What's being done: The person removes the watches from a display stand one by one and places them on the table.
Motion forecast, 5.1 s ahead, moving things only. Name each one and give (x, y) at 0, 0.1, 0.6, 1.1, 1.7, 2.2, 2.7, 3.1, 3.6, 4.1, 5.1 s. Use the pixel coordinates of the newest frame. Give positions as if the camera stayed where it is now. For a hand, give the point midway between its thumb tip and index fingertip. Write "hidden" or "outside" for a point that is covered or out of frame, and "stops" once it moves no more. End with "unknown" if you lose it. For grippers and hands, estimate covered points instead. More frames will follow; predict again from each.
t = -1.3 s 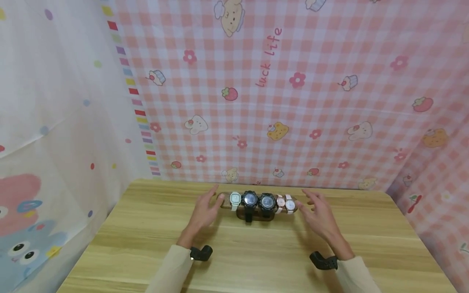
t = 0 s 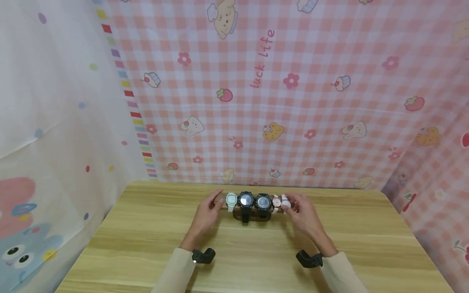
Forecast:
white-faced watch with pale strap: (286, 203) (286, 204) (286, 205) (290, 204) (303, 209) (305, 221) (302, 237) (298, 242) (295, 243) stops
right hand: (281, 199) (281, 199) (281, 198) (284, 198) (295, 202) (297, 214) (294, 228) (289, 235) (286, 237) stops

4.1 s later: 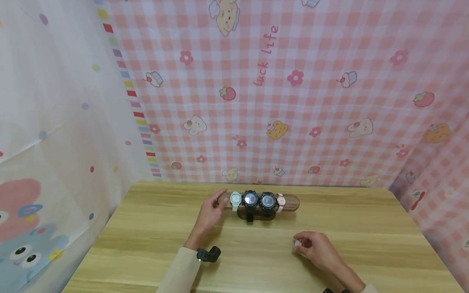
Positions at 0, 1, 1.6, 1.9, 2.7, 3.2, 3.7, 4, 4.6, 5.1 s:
rose-gold watch with pink face: (281, 201) (281, 201) (281, 201) (281, 201) (281, 201) (281, 201) (283, 202) (285, 202) (285, 201) (291, 201)
right hand: (288, 239) (289, 237) (287, 210) (282, 202) (278, 197) (277, 198) (279, 198) (281, 198) (280, 197) (286, 196)

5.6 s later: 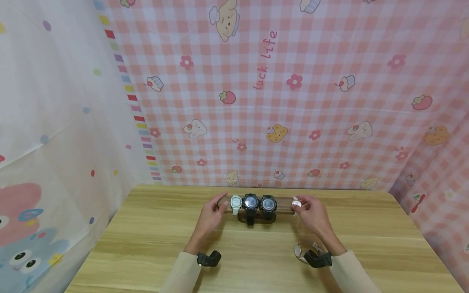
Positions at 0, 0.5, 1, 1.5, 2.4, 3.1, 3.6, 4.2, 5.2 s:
rose-gold watch with pink face: (296, 204) (298, 204) (300, 203) (304, 203) (297, 214) (285, 230) (280, 238) (279, 244) (276, 248)
right hand: (290, 199) (292, 199) (293, 198) (297, 196) (289, 208) (277, 225) (272, 232) (271, 238) (268, 244)

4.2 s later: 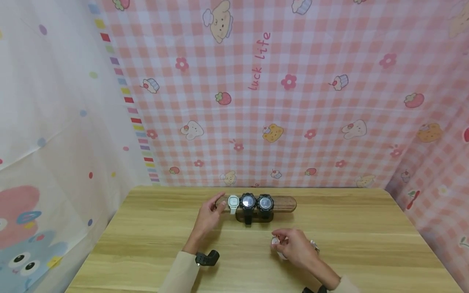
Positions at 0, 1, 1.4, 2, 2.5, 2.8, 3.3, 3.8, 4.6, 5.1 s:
rose-gold watch with pink face: (276, 243) (273, 246) (273, 248) (278, 252) stops
right hand: (268, 236) (265, 242) (265, 244) (267, 236) (268, 215) (268, 205) (264, 201) stops

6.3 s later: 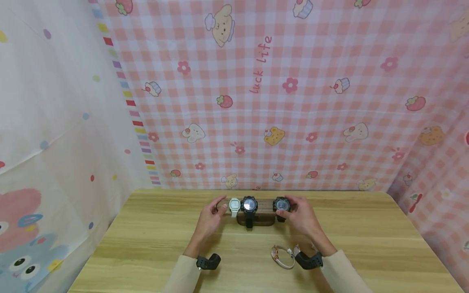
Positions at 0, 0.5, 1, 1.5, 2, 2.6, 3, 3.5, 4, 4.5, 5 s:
black round digital watch: (282, 206) (286, 206) (290, 206) (294, 207) (298, 207) (303, 206) (303, 205) (296, 205) (288, 209) (275, 222) (264, 233)
right hand: (278, 201) (282, 200) (285, 201) (289, 201) (292, 201) (295, 200) (294, 198) (288, 199) (279, 203) (266, 216) (256, 226)

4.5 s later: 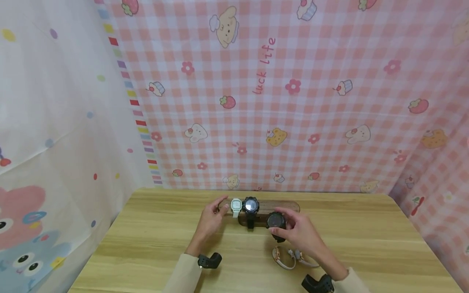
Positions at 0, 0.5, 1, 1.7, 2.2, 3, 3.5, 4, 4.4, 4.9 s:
black round digital watch: (276, 223) (265, 234) (259, 241) (257, 246) (257, 249) stops
right hand: (268, 216) (258, 226) (251, 234) (249, 238) (248, 242) (246, 241) (256, 227) (281, 202) (287, 199) (284, 199)

